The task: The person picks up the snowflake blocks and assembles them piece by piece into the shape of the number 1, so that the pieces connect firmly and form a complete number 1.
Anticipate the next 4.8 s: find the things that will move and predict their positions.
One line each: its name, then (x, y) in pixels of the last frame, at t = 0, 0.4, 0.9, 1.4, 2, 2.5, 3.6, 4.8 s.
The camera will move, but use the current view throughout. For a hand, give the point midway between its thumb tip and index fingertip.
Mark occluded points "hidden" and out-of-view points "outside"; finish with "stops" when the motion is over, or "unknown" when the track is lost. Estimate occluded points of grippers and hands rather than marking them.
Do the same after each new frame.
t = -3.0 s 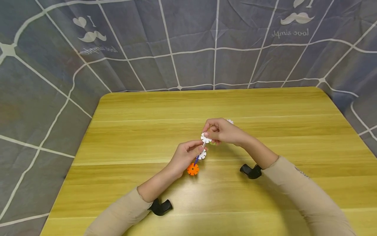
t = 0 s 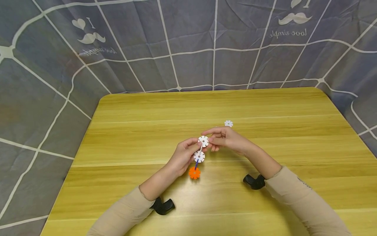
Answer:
white snowflake block: (229, 123) (229, 123) (229, 123) (229, 123) (229, 123) (229, 125) (208, 135) (204, 141)
right hand: (204, 138) (213, 134) (229, 126) (228, 124) (228, 124) (227, 124) (206, 132) (201, 138)

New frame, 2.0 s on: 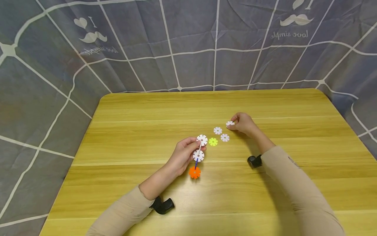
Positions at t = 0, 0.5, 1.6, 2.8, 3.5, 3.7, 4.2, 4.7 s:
white snowflake block: (202, 140) (203, 141) (206, 144) (205, 148) (204, 145) (207, 143) stops
white snowflake block: (230, 123) (229, 125) (209, 135) (205, 141) (205, 138) (208, 136) stops
left hand: (200, 143) (201, 143) (204, 147) (203, 150) (202, 147) (205, 144) (208, 142) (208, 138)
right hand: (228, 125) (228, 124) (207, 132) (202, 138) (203, 135) (205, 134) stops

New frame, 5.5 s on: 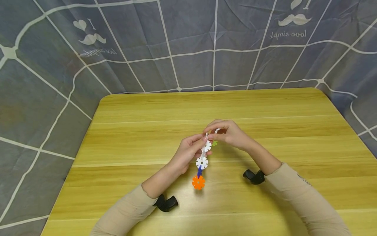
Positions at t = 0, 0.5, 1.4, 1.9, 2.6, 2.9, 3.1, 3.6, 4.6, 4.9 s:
white snowflake block: (224, 140) (224, 140) (226, 136) (227, 136) (222, 138) (215, 134) (210, 131) (208, 133) (209, 137) (208, 137)
right hand: (205, 135) (213, 130) (222, 137) (224, 138) (220, 137) (212, 132) (207, 129) (205, 131) (203, 133) (203, 134)

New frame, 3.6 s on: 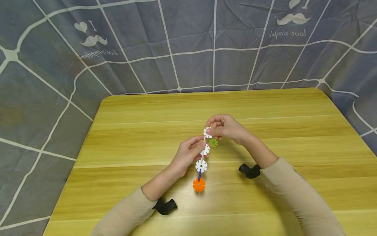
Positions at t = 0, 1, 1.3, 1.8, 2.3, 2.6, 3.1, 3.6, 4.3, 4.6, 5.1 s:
right hand: (205, 130) (204, 133) (203, 134) (202, 136) (204, 133) (204, 132) (203, 132) (204, 130) (215, 128) (215, 130) (216, 131)

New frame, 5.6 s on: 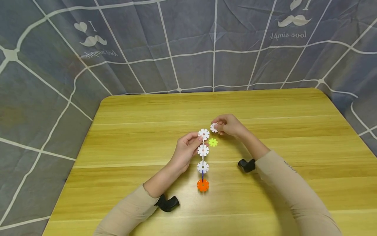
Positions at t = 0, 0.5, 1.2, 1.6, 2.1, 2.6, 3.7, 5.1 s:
orange, blue and white snowflake block chain: (203, 169) (202, 170) (202, 170) (202, 171) (202, 173) (204, 179) (204, 182) (201, 181)
white snowflake block: (203, 150) (202, 151) (203, 152) (204, 153) (204, 155) (205, 159) (206, 162) (203, 162)
white snowflake block: (203, 142) (203, 143) (203, 144) (204, 145) (204, 146) (206, 151) (206, 154) (204, 153)
white snowflake block: (203, 134) (203, 134) (204, 135) (205, 136) (205, 138) (207, 142) stops
white snowflake block: (214, 128) (209, 124) (207, 127) (207, 128) (206, 130) (208, 135) (208, 139) (206, 138)
left hand: (201, 138) (201, 137) (202, 138) (203, 139) (203, 141) (204, 146) (206, 149) (204, 149)
right hand: (212, 126) (206, 121) (205, 123) (205, 124) (204, 126) (204, 131) (204, 135) (202, 136)

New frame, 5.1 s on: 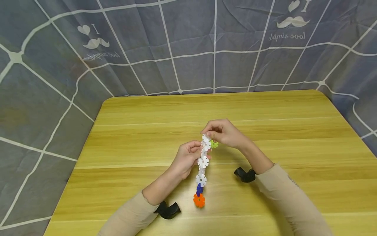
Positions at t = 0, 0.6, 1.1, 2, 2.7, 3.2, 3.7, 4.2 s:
orange, blue and white snowflake block chain: (201, 182) (202, 184) (203, 179) (206, 181) (205, 180) (203, 176) (203, 173) (203, 172)
white snowflake block: (203, 162) (204, 164) (205, 159) (208, 161) (206, 161) (204, 157) (202, 154) (202, 153)
white snowflake block: (204, 153) (204, 155) (206, 151) (208, 152) (208, 152) (205, 149) (202, 146) (202, 145)
white snowflake block: (206, 145) (207, 147) (208, 142) (210, 144) (209, 144) (206, 141) (203, 137) (202, 137)
white snowflake block: (206, 138) (205, 141) (208, 136) (210, 137) (209, 136) (205, 131) (201, 129) (200, 129)
left hand: (204, 149) (204, 150) (205, 146) (209, 141) (209, 143) (205, 140) (201, 136) (201, 136)
right hand: (202, 136) (202, 138) (205, 134) (207, 133) (206, 133) (206, 127) (209, 140) (211, 145)

